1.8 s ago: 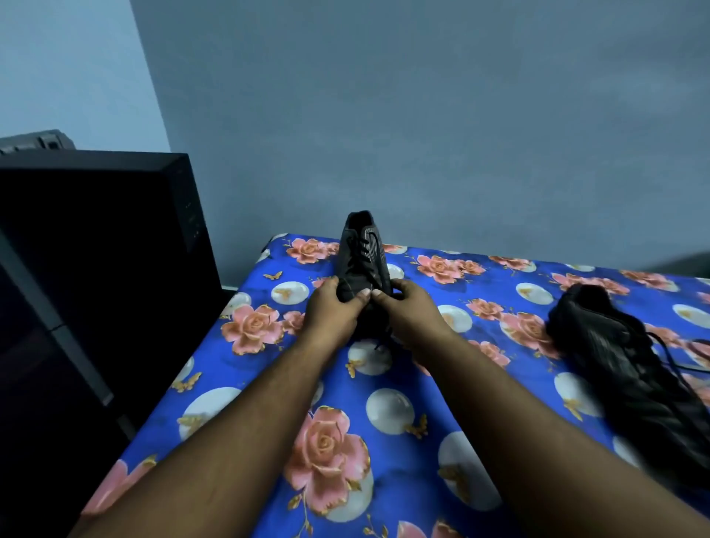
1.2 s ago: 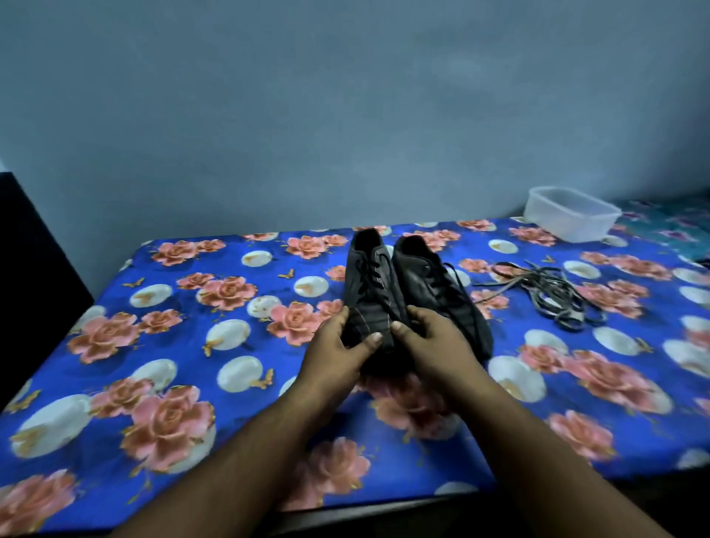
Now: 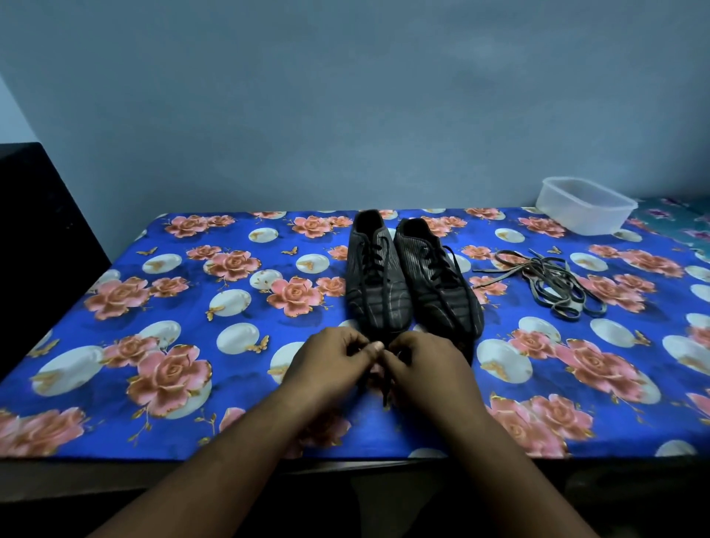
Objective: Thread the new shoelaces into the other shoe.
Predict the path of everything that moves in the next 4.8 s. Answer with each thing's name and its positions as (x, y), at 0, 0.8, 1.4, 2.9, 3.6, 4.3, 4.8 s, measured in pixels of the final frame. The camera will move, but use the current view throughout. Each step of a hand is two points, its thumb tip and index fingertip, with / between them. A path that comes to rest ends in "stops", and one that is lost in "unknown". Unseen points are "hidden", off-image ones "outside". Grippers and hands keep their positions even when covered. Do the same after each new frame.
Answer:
left hand: (379, 342)/(374, 359) (390, 367)/(366, 382) (379, 351)/(365, 335) (372, 266)/(391, 267) (356, 212)/(353, 219) (358, 213)/(366, 215) (436, 317)/(443, 324)
right hand: (382, 347)/(393, 356) (395, 364)/(404, 369) (426, 335)/(446, 349) (399, 332)/(415, 351) (370, 208)/(374, 216) (438, 261)/(442, 257) (461, 335)/(485, 357)

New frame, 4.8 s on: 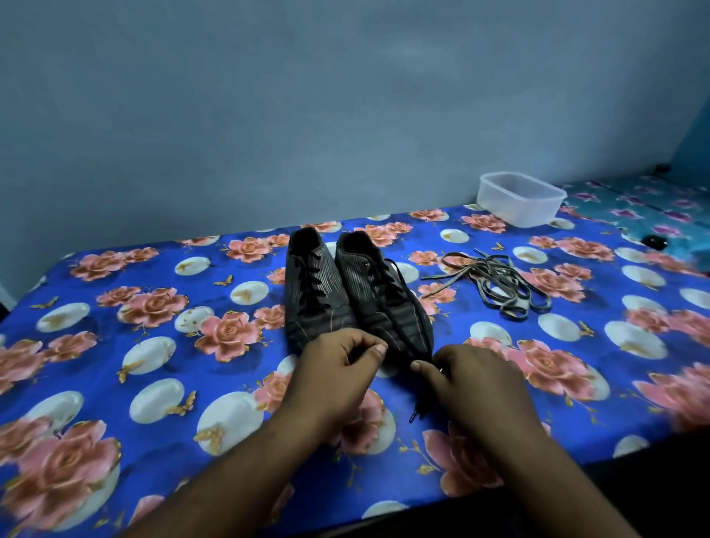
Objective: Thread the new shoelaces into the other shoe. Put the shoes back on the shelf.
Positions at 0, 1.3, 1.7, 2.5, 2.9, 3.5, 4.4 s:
black soccer shoe: (315, 291) (315, 291) (315, 291) (315, 294) (307, 294) (303, 295) (304, 269)
black soccer shoe: (383, 294) (383, 294) (383, 294) (375, 290) (361, 285) (359, 290) (360, 271)
left hand: (380, 344)/(388, 352) (356, 238)/(351, 237) (340, 238)/(340, 238) (356, 340)/(291, 296) (337, 346)/(288, 295) (332, 348)/(279, 300) (336, 347)/(282, 303)
right hand: (410, 359)/(438, 377) (393, 236)/(392, 238) (373, 241)/(377, 257) (374, 349)/(394, 290) (348, 337)/(383, 285) (348, 349)/(389, 293) (349, 352)/(389, 295)

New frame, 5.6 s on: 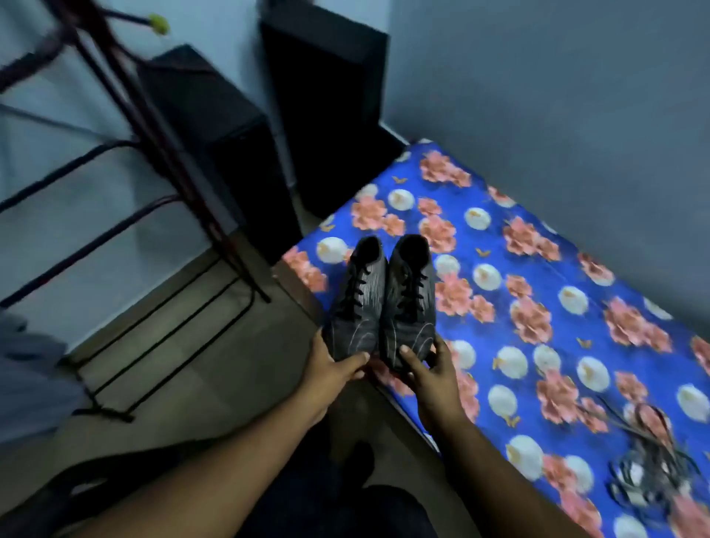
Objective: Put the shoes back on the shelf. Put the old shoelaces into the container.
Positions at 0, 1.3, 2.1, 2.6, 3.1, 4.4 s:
black soccer shoe: (357, 300) (207, 334) (200, 317) stops
black soccer shoe: (409, 302) (230, 316) (220, 299) stops
left hand: (366, 355)/(339, 323) (225, 346)/(204, 350) (225, 331)/(203, 334) (217, 333)/(197, 346) (199, 321)/(190, 324) (545, 364)/(516, 329)
right hand: (402, 352)/(416, 331) (239, 329)/(247, 317) (235, 317)/(237, 303) (231, 321)/(241, 307) (219, 306)/(232, 300) (611, 387)/(601, 379)

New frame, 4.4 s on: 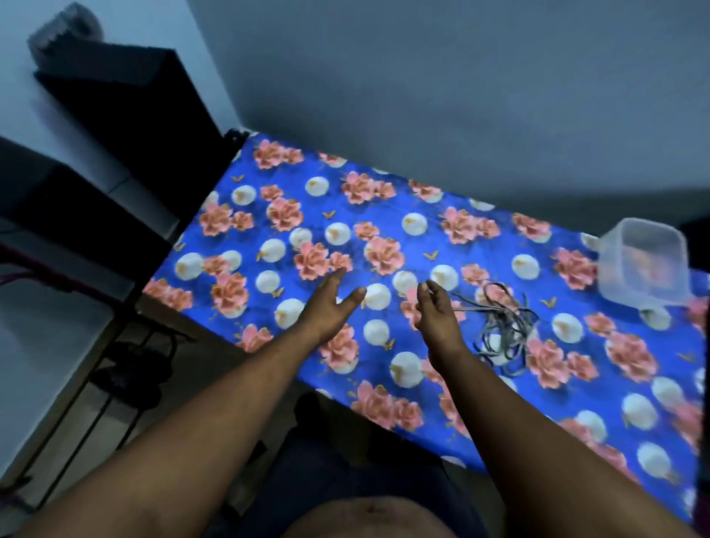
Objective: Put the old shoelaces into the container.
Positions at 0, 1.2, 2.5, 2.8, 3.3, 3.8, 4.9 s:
bundle of grey shoelaces: (506, 327) (513, 313) (543, 328) (544, 320) (526, 321) (586, 305) (643, 257)
left hand: (362, 289)/(343, 270) (424, 345)/(426, 299) (446, 353)/(444, 302) (448, 352)/(446, 301) (453, 349)/(450, 299) (502, 330)/(498, 285) (529, 324)/(528, 273)
right hand: (421, 285)/(425, 281) (483, 311)/(488, 302) (484, 345)/(489, 313) (507, 340)/(518, 336) (509, 345)/(523, 323) (591, 311)/(589, 303) (622, 278)/(624, 286)

